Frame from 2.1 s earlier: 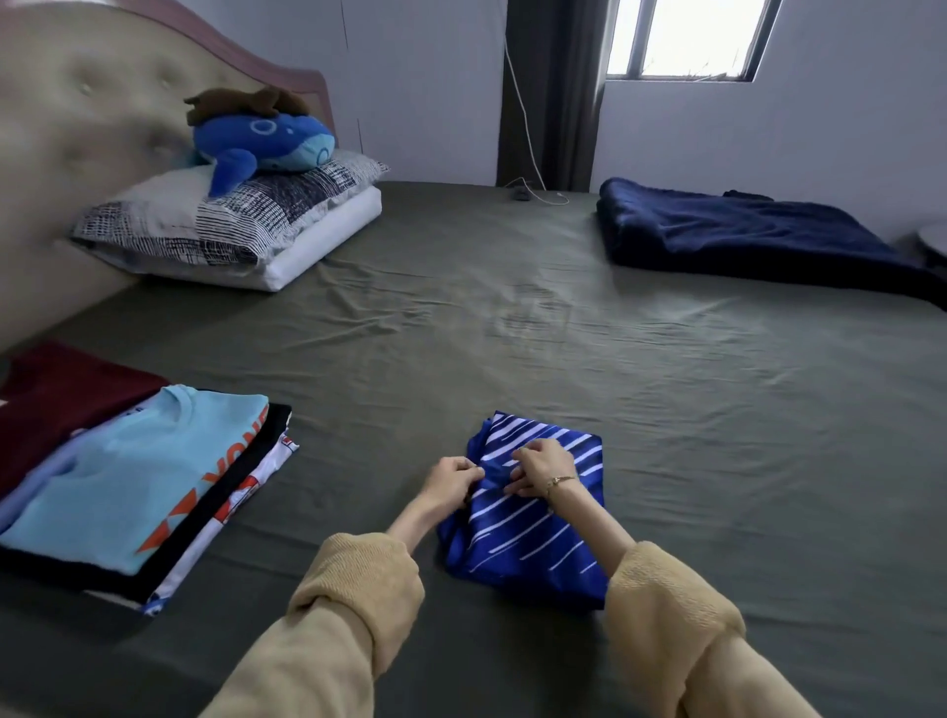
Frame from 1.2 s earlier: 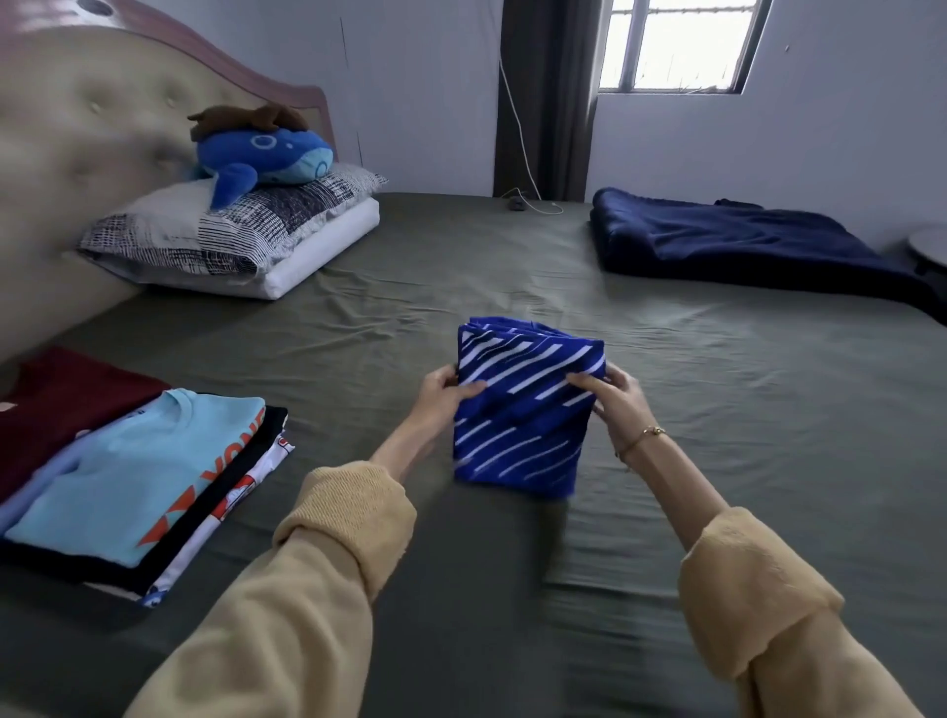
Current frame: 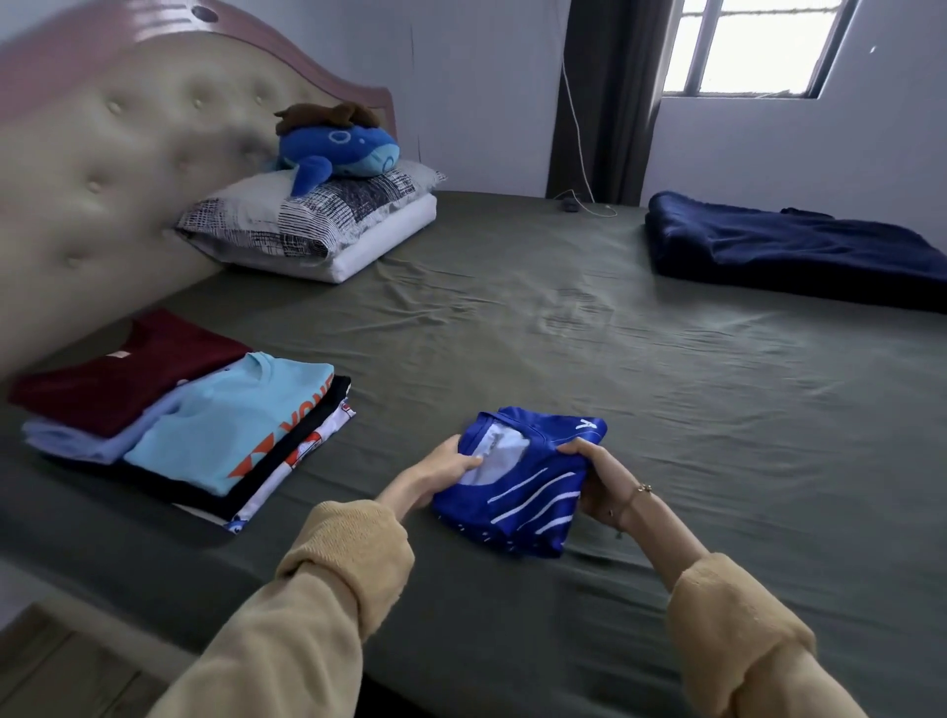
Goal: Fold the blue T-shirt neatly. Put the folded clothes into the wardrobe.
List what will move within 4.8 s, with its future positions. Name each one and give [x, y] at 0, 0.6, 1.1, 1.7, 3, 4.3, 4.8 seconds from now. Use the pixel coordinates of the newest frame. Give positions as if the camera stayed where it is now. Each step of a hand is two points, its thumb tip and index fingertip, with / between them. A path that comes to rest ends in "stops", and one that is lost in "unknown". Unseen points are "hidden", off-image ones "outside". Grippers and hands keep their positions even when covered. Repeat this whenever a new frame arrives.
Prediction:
blue T-shirt with white stripes: [521, 481] [249, 385] [228, 409] [233, 417] [203, 418] [228, 417] [96, 328]
stack of folded shirts with light blue, black and white layers: [237, 432] [237, 432] [237, 432] [237, 432] [229, 468] [262, 466] [150, 396]
left hand: [483, 459]/[487, 448] [189, 384]/[178, 378] [168, 403]/[171, 388] [245, 397]/[248, 375] [170, 483]/[162, 486] [172, 451]/[167, 441] outside
right hand: [554, 452]/[536, 455] [273, 361]/[291, 366] [253, 390]/[279, 393] [267, 389]/[267, 375] [275, 439]/[279, 413] [260, 375]/[291, 411] [164, 293]/[191, 340]

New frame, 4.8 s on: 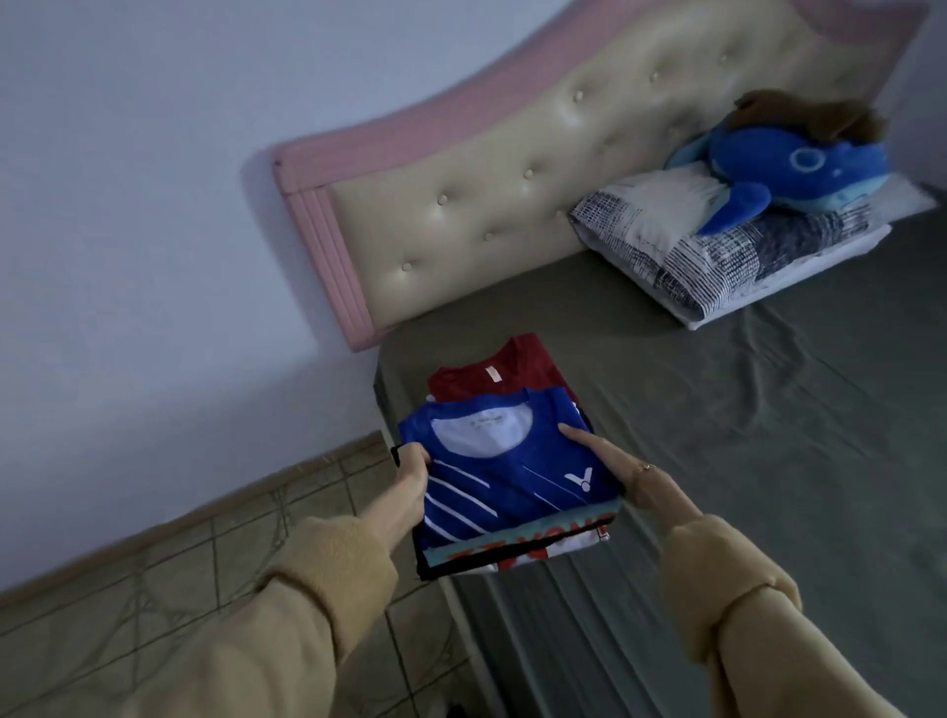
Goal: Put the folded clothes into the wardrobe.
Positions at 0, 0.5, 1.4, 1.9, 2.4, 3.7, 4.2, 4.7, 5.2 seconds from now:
blue T-shirt with white stripes: [506, 465] [320, 401] outside outside hidden hidden hidden hidden hidden
stack of folded shirts with light blue, black and white layers: [515, 526] [356, 464] outside outside outside hidden hidden outside outside
left hand: [434, 461]/[437, 460] [221, 403]/[253, 422] outside outside unknown
right hand: [556, 429]/[554, 461] [359, 348]/[387, 382] outside outside unknown

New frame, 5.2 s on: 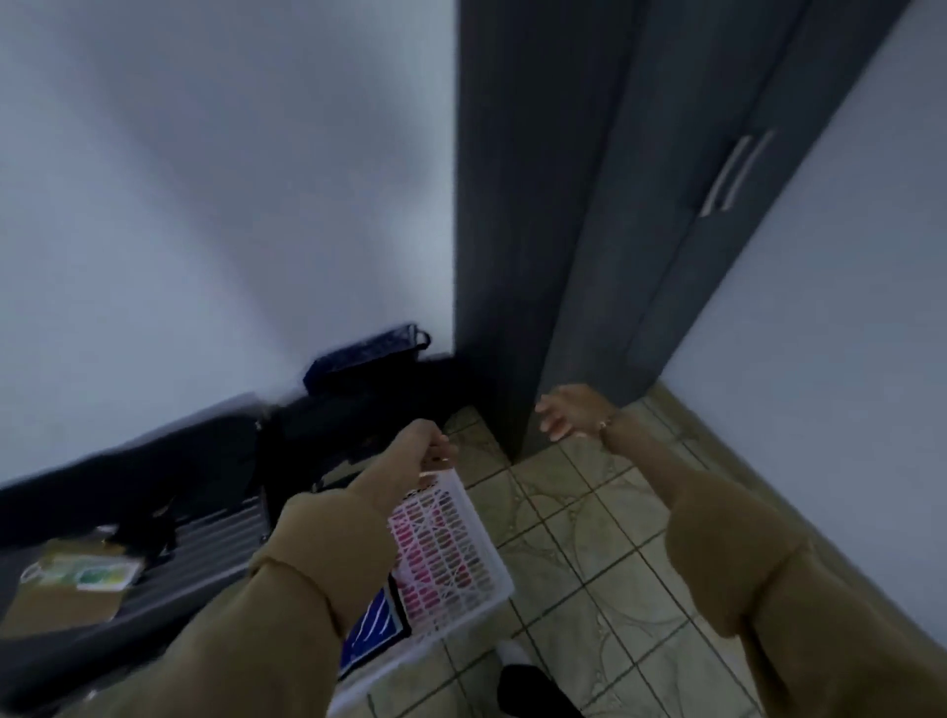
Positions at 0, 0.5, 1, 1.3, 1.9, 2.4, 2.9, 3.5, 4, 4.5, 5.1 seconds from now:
left hand: [442, 444]/[452, 447] outside unknown
right hand: [535, 400]/[534, 416] outside unknown

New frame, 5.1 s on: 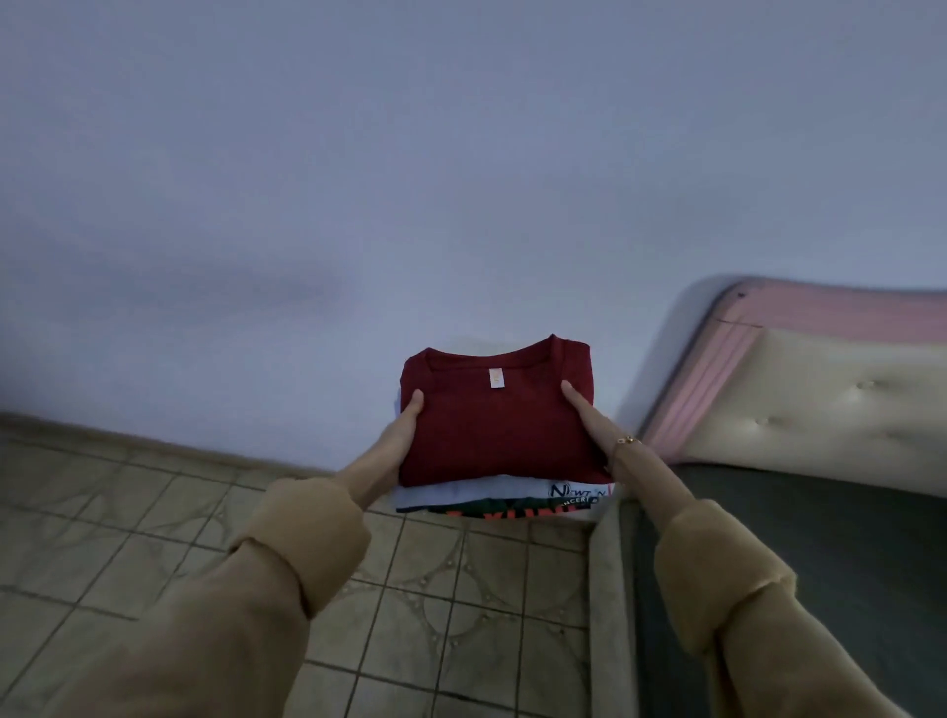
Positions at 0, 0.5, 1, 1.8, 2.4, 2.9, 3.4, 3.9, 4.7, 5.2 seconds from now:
stack of folded shirts with maroon top: [500, 426] [173, 400] outside outside outside outside outside outside hidden hidden
left hand: [426, 390]/[439, 411] [62, 388]/[95, 400] outside outside outside outside outside outside outside outside
right hand: [560, 380]/[553, 412] [206, 339]/[243, 380] outside outside outside outside outside outside outside outside

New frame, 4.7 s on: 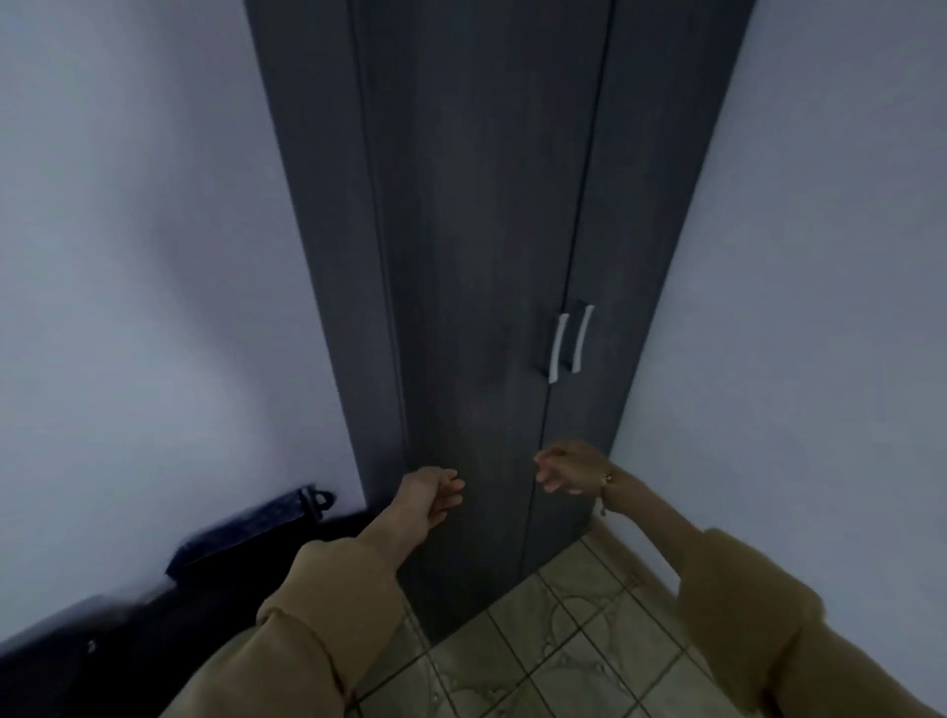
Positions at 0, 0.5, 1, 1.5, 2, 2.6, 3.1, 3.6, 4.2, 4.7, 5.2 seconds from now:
dark wardrobe door with silver handle: [629, 281] [629, 281] [613, 231] [614, 227] [681, 234] [742, 195] stops
dark wardrobe door with silver handle: [473, 281] [473, 281] [423, 232] [409, 238] [427, 258] [427, 258] [427, 258] [427, 258] [394, 197] [437, 209] [486, 254]
left hand: [441, 484]/[457, 477] [538, 345]/[540, 328] [553, 300]/[543, 323] [559, 303]/[553, 307] [735, 269]/[713, 245] [881, 264]/[858, 210] [900, 256]/[860, 213] [692, 264]/[680, 241] [558, 305]/[561, 316] [587, 318]/[593, 332] [602, 404]/[613, 415]
right hand: [536, 458]/[531, 466] [626, 358]/[621, 352] [584, 295]/[581, 313] [590, 303]/[594, 325] [709, 333]/[695, 345] [818, 344]/[801, 333] [838, 335]/[829, 326] [758, 296]/[752, 287] [562, 203]/[554, 174] [619, 186]/[594, 185] [669, 242]/[656, 254]

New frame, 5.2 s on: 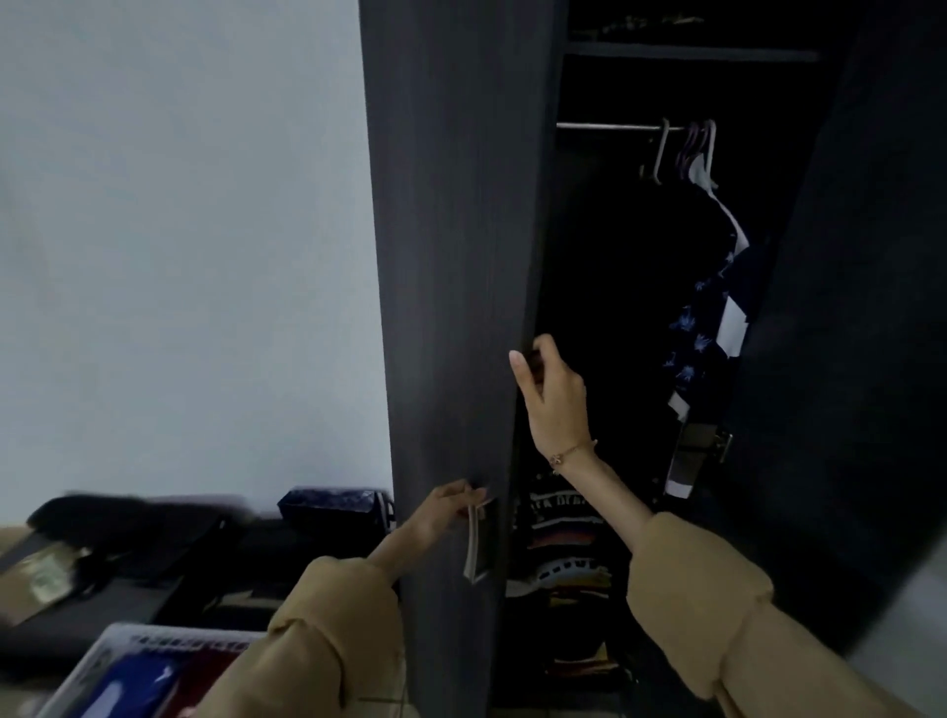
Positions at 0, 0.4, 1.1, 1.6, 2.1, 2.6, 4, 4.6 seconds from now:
stack of folded shirts with maroon top: [195, 684] [195, 684] [195, 684] [195, 684] [195, 684] [195, 684] [184, 703] [126, 582]
dark wardrobe door with silver handle: [459, 333] [408, 358] [336, 355] [313, 415] stops
left hand: [485, 492]/[477, 502] [376, 516]/[360, 531] [254, 541]/[280, 537] [57, 659]/[72, 667] outside outside outside [88, 612]/[87, 611]
right hand: [513, 351]/[520, 361] [364, 375]/[394, 381] [273, 414]/[273, 415] [135, 548]/[138, 543] [154, 625]/[163, 615] [218, 653]/[228, 638] [213, 667]/[216, 677] [156, 542]/[171, 560]

